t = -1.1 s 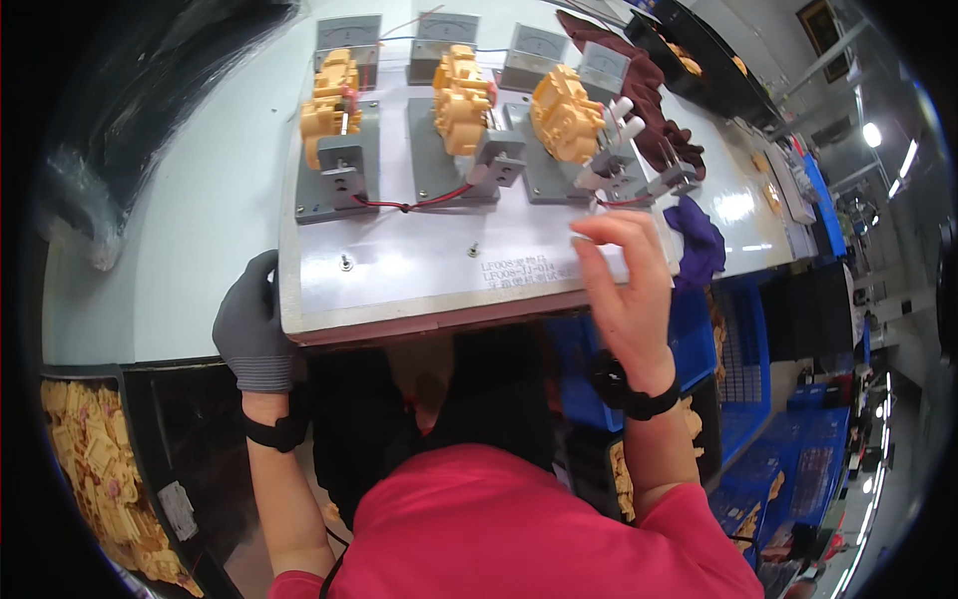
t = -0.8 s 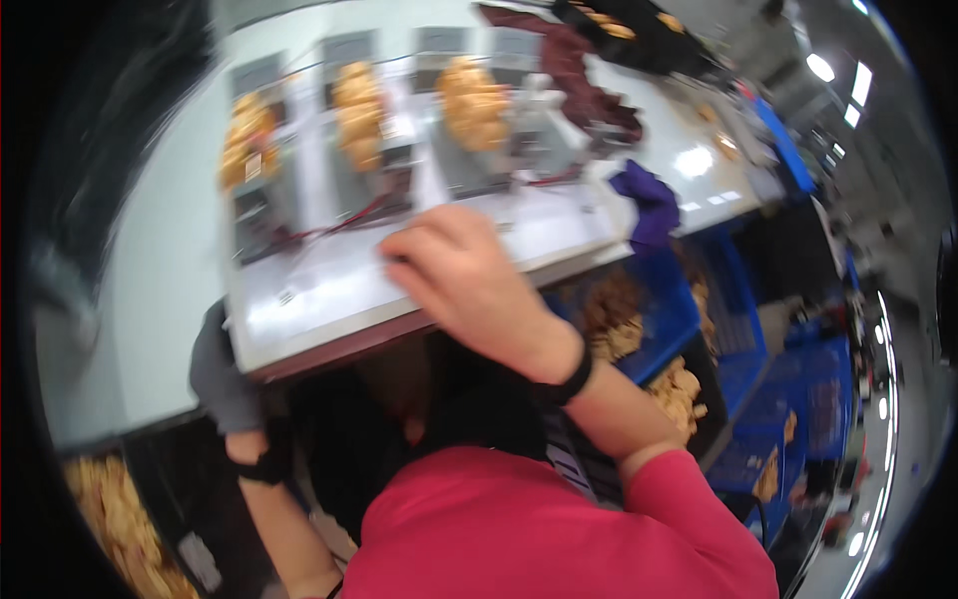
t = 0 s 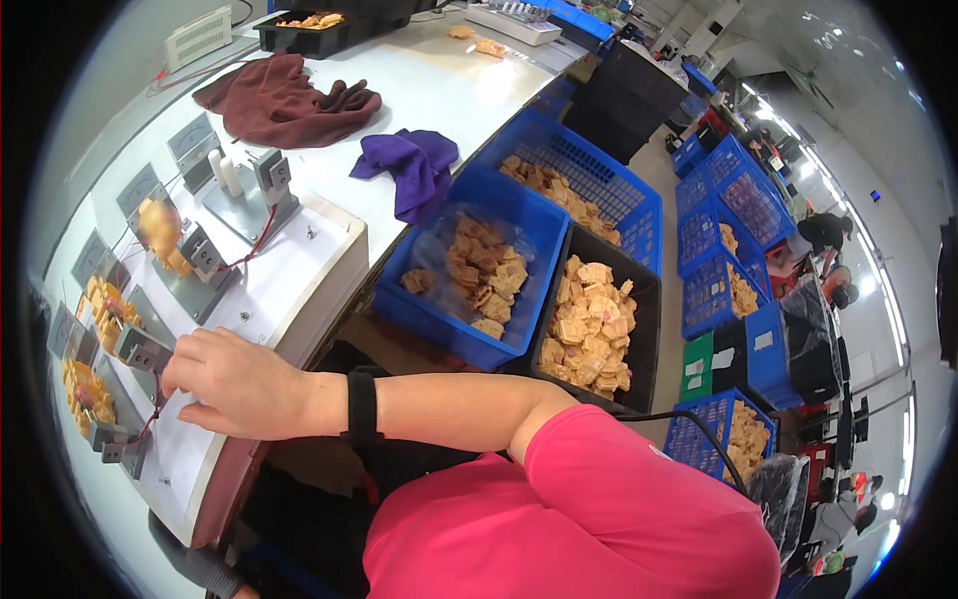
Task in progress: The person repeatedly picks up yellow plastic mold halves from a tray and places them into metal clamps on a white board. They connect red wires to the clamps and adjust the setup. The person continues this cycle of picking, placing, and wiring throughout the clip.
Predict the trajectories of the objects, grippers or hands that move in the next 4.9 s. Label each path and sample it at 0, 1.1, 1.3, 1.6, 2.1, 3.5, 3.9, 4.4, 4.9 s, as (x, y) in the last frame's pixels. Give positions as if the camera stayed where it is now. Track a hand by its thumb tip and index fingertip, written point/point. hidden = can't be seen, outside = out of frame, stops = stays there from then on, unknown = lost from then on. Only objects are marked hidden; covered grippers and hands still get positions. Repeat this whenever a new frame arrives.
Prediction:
left hand: (167, 518)/(150, 498) (193, 479)/(175, 473) (194, 483)/(176, 475) (194, 484)/(176, 476) (190, 476)/(174, 472) (236, 471)/(232, 465) (238, 507)/(233, 501) (237, 532)/(231, 525) (234, 530)/(227, 523)
right hand: (189, 411)/(186, 395) (199, 356)/(199, 352) (202, 358)/(201, 354) (204, 358)/(203, 353) (208, 354)/(207, 350) (220, 314)/(233, 326) (233, 351)/(247, 357) (226, 369)/(236, 378) (274, 449)/(256, 451)

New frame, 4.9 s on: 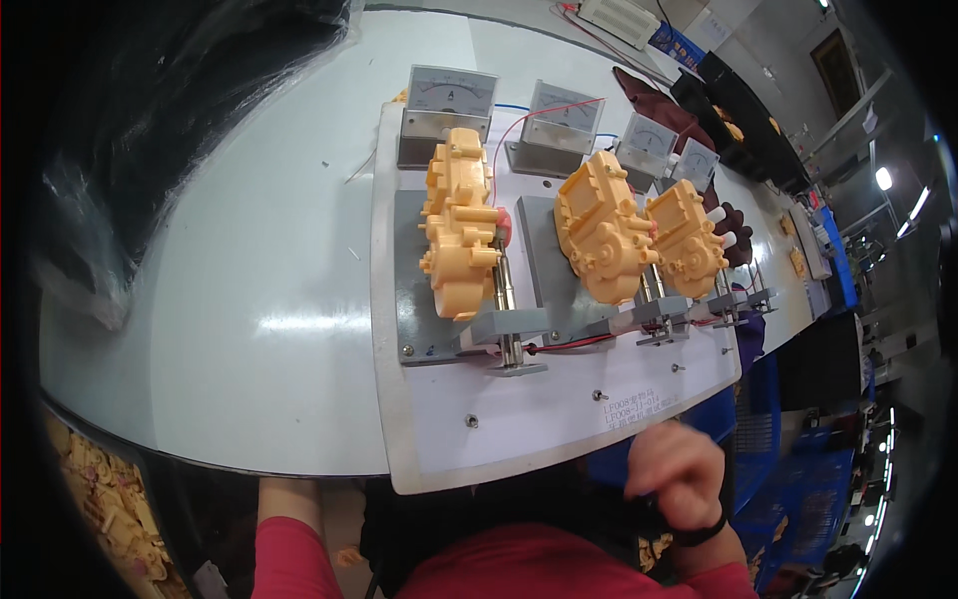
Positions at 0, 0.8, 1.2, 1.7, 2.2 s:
left hand: (299, 388)/(296, 373) (367, 321)/(364, 304) (363, 331)/(359, 314) (320, 393)/(314, 376) (369, 390)/(363, 370)
right hand: (643, 486)/(628, 478) (513, 369)/(519, 352) (512, 367)/(519, 350) (508, 361)/(515, 345) (515, 365)/(506, 354)

